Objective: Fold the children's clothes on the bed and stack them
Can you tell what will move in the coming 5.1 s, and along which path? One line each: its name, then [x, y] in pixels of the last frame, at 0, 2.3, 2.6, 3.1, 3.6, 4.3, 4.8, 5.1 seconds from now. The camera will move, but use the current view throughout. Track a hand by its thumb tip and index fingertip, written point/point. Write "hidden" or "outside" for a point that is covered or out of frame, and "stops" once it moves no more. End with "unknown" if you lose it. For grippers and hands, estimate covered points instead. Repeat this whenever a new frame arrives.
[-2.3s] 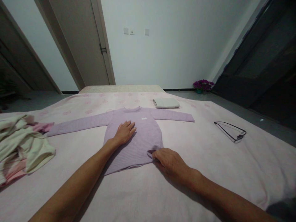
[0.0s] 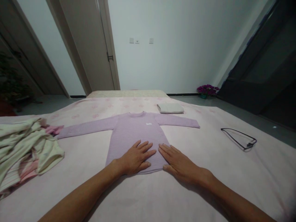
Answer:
right hand: [164, 165]/[158, 150] [144, 131]/[145, 125] [146, 130]/[144, 127] [138, 134]/[141, 133] [139, 108]/[138, 108] [153, 96]/[151, 95] [134, 145]/[132, 147] [137, 150]/[134, 149]

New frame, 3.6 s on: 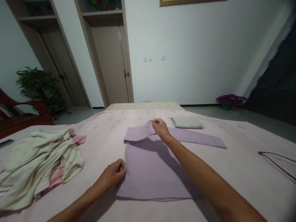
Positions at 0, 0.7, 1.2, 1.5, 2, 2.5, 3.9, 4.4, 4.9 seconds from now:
lilac long-sleeved child's shirt: [151, 158] [156, 155] [156, 153] [156, 154] [156, 154] [156, 154] [155, 156] [156, 155] [158, 156]
left hand: [126, 170]/[123, 171] [147, 161]/[146, 167] unknown
right hand: [153, 124]/[152, 123] [167, 112]/[165, 111] [148, 164]/[146, 166] [151, 171]/[148, 169] [148, 173]/[147, 174] [147, 176]/[147, 175] [145, 196]/[144, 185] [145, 195]/[148, 188] [147, 195]/[154, 190]

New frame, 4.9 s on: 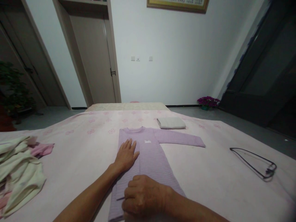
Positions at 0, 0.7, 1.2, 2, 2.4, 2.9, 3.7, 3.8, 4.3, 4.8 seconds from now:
lilac long-sleeved child's shirt: [141, 162] [141, 161] [141, 162] [141, 162] [138, 162] [134, 162] stops
left hand: [138, 152]/[136, 142] [138, 152]/[136, 142] [140, 146]/[139, 137] [134, 136]/[134, 133] [126, 132]/[126, 130] [121, 128]/[121, 126] [147, 173]/[154, 167] [148, 174]/[155, 169] [151, 192]/[154, 181] [141, 187]/[145, 182]
right hand: [124, 212]/[133, 204] [196, 138]/[199, 137] [173, 128]/[174, 129] [169, 173]/[165, 160] [159, 172]/[154, 158] [145, 180]/[143, 177] [147, 133]/[147, 128] [147, 133]/[146, 129] [148, 137]/[147, 135] [159, 194]/[157, 185]

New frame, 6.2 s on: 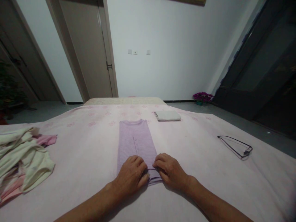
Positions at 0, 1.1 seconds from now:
left hand: [147, 175]/[146, 173] [150, 182]/[154, 170]
right hand: [161, 171]/[154, 171] [140, 126]/[143, 121]

